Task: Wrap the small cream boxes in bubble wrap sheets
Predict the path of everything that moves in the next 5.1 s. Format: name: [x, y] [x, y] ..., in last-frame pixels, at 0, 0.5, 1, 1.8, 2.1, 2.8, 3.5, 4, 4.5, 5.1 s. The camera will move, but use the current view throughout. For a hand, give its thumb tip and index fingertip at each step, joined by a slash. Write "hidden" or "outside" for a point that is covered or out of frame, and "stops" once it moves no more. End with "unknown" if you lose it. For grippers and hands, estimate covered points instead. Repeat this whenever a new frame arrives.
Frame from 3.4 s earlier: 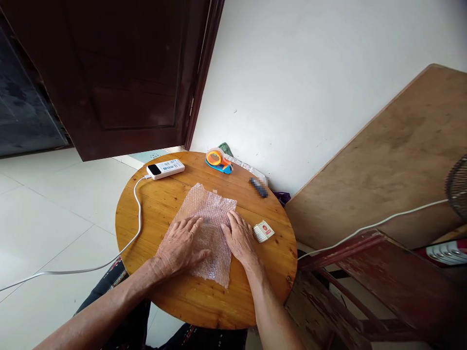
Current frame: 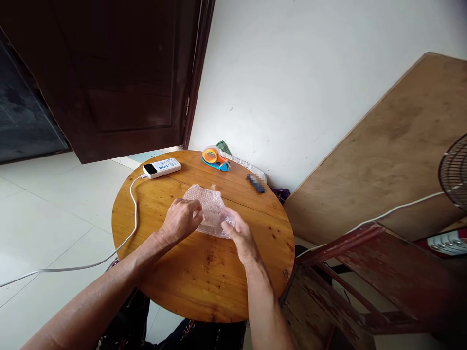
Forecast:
small cream box with red logo: [210, 218] [208, 226] [206, 234] hidden hidden hidden hidden hidden hidden hidden
pink bubble wrap sheet: [207, 213] [205, 213] [210, 225] [209, 221] [205, 219] [206, 215] [218, 224] [218, 229] [215, 228] [209, 222]
left hand: [197, 213]/[199, 215] [203, 218]/[205, 215] [200, 223]/[204, 225] [203, 223]/[204, 225] [181, 211]/[178, 209] [183, 219]/[180, 224] [196, 238]/[210, 241] [197, 237]/[206, 239] [206, 239]/[213, 236] [206, 237]/[210, 235]
right hand: [223, 221]/[222, 209] [217, 224]/[216, 223] [219, 233]/[225, 239] [211, 236]/[204, 235] [204, 240]/[200, 228] [199, 238]/[197, 232] [213, 246]/[214, 222] [228, 240]/[234, 229] [222, 235]/[229, 220] [215, 230]/[218, 219]

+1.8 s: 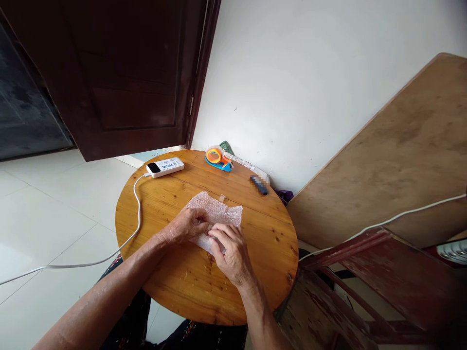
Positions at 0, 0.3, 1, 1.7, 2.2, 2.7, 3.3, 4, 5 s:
pink bubble wrap sheet: [212, 222] [208, 220] [210, 215] [221, 225] [221, 229] [219, 228] [213, 222] [210, 220] [214, 224]
left hand: [206, 224]/[207, 226] [185, 210]/[181, 208] [186, 219]/[183, 224] [199, 238]/[213, 242] [200, 237]/[208, 240] [209, 240]/[216, 237] [209, 237]/[213, 236] [208, 239]/[207, 234] [208, 241]/[213, 227]
right hand: [215, 237]/[207, 236] [207, 241]/[203, 228] [202, 239]/[200, 232] [216, 247]/[218, 223] [232, 241]/[237, 231] [225, 237]/[232, 221] [218, 231]/[222, 220] [214, 249]/[213, 218] [218, 213]/[221, 208]

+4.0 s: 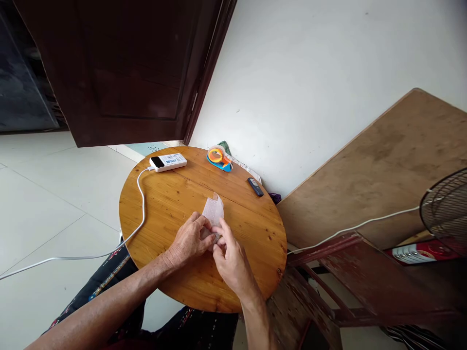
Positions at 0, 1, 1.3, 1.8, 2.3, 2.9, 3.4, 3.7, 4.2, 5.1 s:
pink bubble wrap sheet: [213, 218] [215, 222] [216, 218] [215, 218] [216, 215] [213, 231] [211, 241] [211, 240] [213, 222] [212, 221]
left hand: [210, 235]/[209, 231] [210, 237]/[215, 224] [209, 238]/[224, 222] [211, 238]/[223, 228] [210, 238]/[221, 228] [213, 234]/[208, 211] [202, 244]/[214, 224] [209, 241]/[214, 227] [212, 216]/[204, 220] [211, 221]/[212, 207]
right hand: [217, 244]/[217, 216] [220, 211]/[221, 206] [214, 211]/[216, 208] [214, 204]/[215, 206] [218, 201]/[221, 203] [217, 231]/[218, 234] [214, 246]/[211, 247] [216, 242]/[214, 240] [216, 224]/[214, 208] [224, 216]/[222, 212]

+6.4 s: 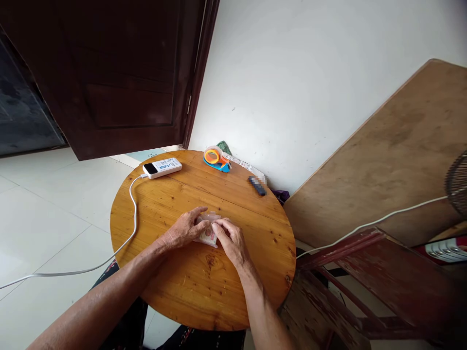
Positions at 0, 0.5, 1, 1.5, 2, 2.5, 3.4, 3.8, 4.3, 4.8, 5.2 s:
left hand: [208, 221]/[207, 209] [208, 222]/[208, 209] [208, 221]/[208, 209] [203, 217]/[204, 209] [208, 226]/[207, 219] [205, 225]/[206, 220] [207, 227]/[207, 217] stops
right hand: [214, 224]/[211, 229] [212, 217]/[210, 208] [214, 209]/[213, 216] [213, 211]/[208, 219] [214, 214]/[209, 218] [214, 230]/[207, 229] [213, 229]/[210, 220] [214, 230]/[211, 217] [214, 229]/[211, 220] [213, 228]/[206, 223] [213, 228]/[204, 226]

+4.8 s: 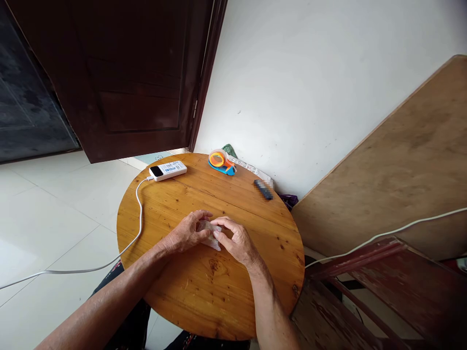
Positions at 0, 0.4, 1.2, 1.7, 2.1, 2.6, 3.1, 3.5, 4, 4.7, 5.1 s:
left hand: [210, 231]/[211, 216] [210, 230]/[211, 218] [210, 230]/[212, 218] [209, 231]/[213, 219] [211, 231]/[211, 217] [205, 233]/[212, 216] [199, 209]/[198, 208] [194, 204]/[192, 205] [202, 209]/[197, 211] [205, 218]/[204, 217] [205, 220]/[204, 218]
right hand: [216, 232]/[209, 226] [217, 232]/[208, 230] [222, 226]/[218, 225] [221, 227]/[216, 224] [217, 229]/[212, 230] [218, 229]/[212, 230] [222, 226]/[218, 224] [222, 226]/[220, 228] [222, 223]/[222, 228] [221, 224]/[220, 228] [220, 227]/[218, 227]

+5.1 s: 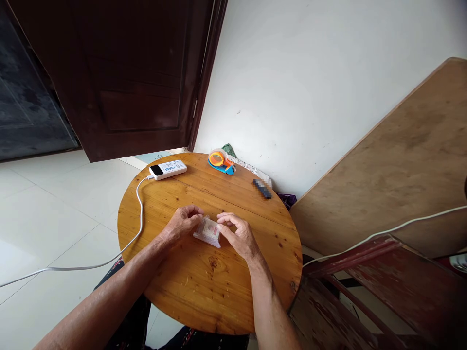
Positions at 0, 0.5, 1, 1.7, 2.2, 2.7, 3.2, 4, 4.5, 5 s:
right hand: [219, 225]/[218, 225] [217, 228]/[216, 223] [214, 232]/[214, 223] [212, 234]/[212, 224] [213, 229]/[213, 223] [213, 228]/[213, 223] [216, 225]/[213, 223] [219, 221]/[214, 224] [223, 220]/[219, 220] [220, 219]/[222, 208]

